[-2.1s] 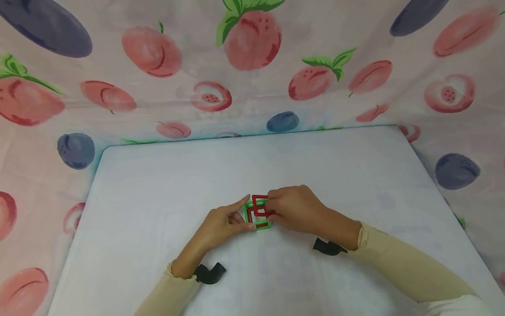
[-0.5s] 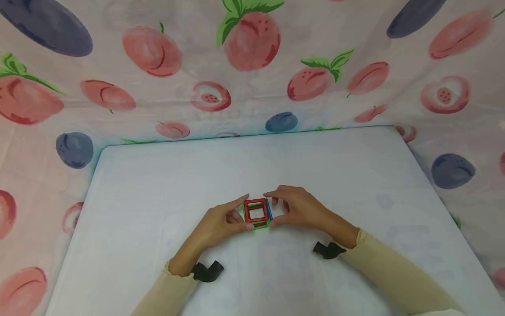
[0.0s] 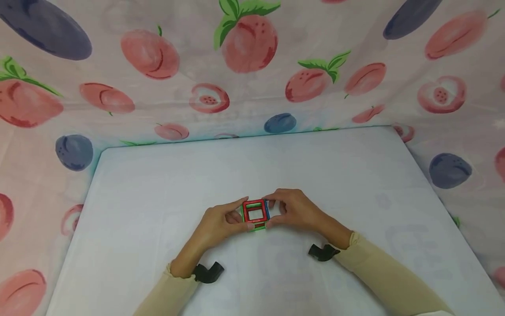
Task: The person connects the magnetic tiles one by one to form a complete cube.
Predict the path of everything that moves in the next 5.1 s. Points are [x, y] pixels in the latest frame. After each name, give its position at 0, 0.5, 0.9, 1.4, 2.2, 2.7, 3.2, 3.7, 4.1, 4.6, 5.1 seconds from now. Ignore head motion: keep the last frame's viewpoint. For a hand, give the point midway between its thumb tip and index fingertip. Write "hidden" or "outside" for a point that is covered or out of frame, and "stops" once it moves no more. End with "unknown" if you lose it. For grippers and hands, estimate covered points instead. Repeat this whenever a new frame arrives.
right hand: [265, 213] [263, 213] [263, 213] [270, 209] [269, 208] [260, 201] [260, 203] [258, 198] [268, 213] stops

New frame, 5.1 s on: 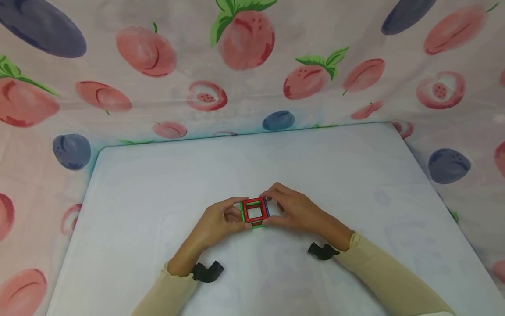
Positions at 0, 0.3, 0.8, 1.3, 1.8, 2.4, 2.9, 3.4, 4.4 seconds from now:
left hand: [251, 213] [251, 211] [250, 211] [248, 208] [245, 205] [246, 204] [244, 204] [244, 208] [247, 218]
right hand: [263, 210] [265, 199] [261, 203] [261, 203] [262, 203] [262, 201] [262, 200] [261, 215] [263, 218]

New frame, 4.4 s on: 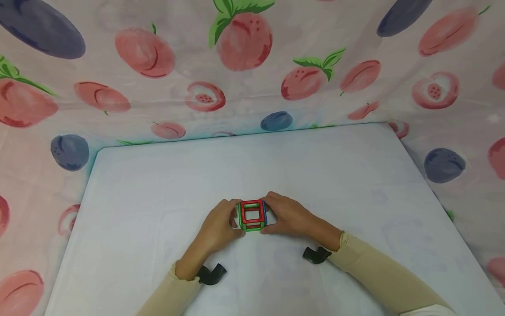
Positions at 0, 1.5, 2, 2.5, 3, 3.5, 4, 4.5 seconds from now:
left hand: [246, 218] [245, 220] [246, 221] [255, 220] [254, 224] [254, 223] [248, 215] [249, 217]
right hand: [261, 218] [258, 224] [256, 227] [263, 215] [265, 215] [265, 214] [261, 211] [261, 214]

